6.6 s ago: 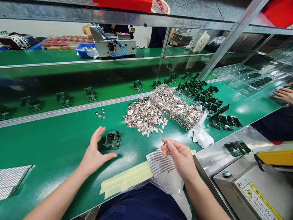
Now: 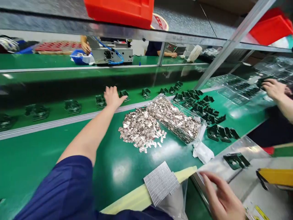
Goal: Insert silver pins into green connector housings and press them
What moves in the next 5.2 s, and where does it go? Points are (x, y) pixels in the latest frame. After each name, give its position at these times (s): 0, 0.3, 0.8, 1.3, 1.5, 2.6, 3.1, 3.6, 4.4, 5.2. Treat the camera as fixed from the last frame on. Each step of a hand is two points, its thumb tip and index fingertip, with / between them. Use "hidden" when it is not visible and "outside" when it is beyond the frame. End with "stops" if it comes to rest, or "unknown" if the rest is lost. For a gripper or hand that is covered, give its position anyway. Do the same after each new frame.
green connector housing: (101, 101) (100, 102) (114, 158) (109, 167) (111, 167) (153, 186) (154, 190) (158, 198) (182, 188) (178, 181)
green connector housing: (123, 94) (129, 95) stops
small silver metal clip: hidden (161, 146) (182, 165) (186, 173) (187, 175) hidden hidden hidden hidden hidden
left hand: (125, 97)/(116, 90) (106, 100)/(97, 95) (119, 157)/(113, 141) (111, 173)/(112, 144) (114, 172)/(114, 152) (153, 195)/(151, 173) (153, 191)/(150, 175) (157, 194)/(153, 179) (176, 181)/(171, 167) (175, 181)/(171, 166)

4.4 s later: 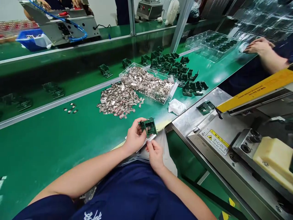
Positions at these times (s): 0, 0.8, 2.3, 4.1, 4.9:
green connector housing: hidden (282, 158) outside (98, 75) (104, 73)
green connector housing: (148, 127) (147, 125) outside hidden hidden
green connector housing: (54, 90) (54, 90) (54, 90) (54, 90) (97, 117)
left hand: (149, 128)/(145, 120) (147, 127)/(145, 119) outside (101, 75)/(91, 71) (96, 114)/(88, 103)
right hand: (148, 140)/(147, 149) (156, 135)/(153, 134) unknown

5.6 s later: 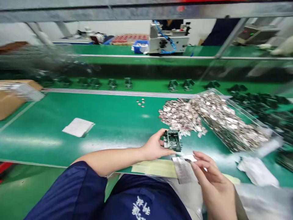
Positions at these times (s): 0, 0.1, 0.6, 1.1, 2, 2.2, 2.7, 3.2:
green connector housing: (173, 140) (181, 149) (183, 161) (184, 163) (217, 169) (213, 168) stops
left hand: (175, 154)/(170, 135) (187, 165)/(181, 143) (185, 172)/(185, 153) (181, 165)/(183, 155) (218, 175)/(211, 160) (217, 174)/(210, 160) (213, 172)/(210, 159) (212, 172)/(211, 160)
right hand: (190, 164)/(191, 165) (193, 167)/(193, 170) (188, 168)/(186, 167) (188, 165)/(186, 167) (211, 194)/(203, 193) (198, 182)/(191, 187) (189, 180)/(185, 187) (224, 184)/(219, 180)

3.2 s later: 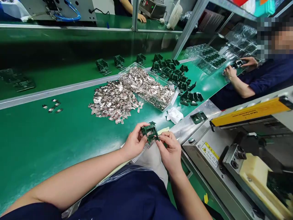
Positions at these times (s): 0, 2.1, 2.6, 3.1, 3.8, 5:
green connector housing: hidden (192, 153) (189, 150) (87, 62) (98, 67) (98, 67)
green connector housing: (17, 80) (17, 80) (17, 80) (17, 80) (25, 64) (123, 140)
left hand: (150, 135)/(149, 126) (199, 175)/(206, 152) (188, 162)/(198, 146) (94, 65)/(81, 56) (37, 65)/(27, 59) (127, 152)/(120, 132)

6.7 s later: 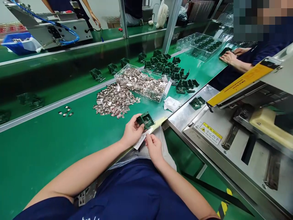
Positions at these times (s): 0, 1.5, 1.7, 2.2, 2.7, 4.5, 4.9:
green connector housing: hidden (288, 151) (288, 151) (288, 151) (288, 151) (118, 76) (92, 73)
green connector housing: (146, 121) (151, 118) (150, 119) (157, 127) (207, 152) hidden hidden
left hand: (147, 125)/(143, 116) (148, 122)/(149, 113) (148, 122)/(149, 113) (153, 130)/(156, 122) (199, 151)/(208, 135) (118, 82)/(115, 72) (97, 77)/(86, 70)
right hand: (146, 133)/(145, 143) (144, 146)/(147, 153) (153, 138)/(152, 140) (157, 127)/(158, 132) (210, 165)/(227, 144) unknown

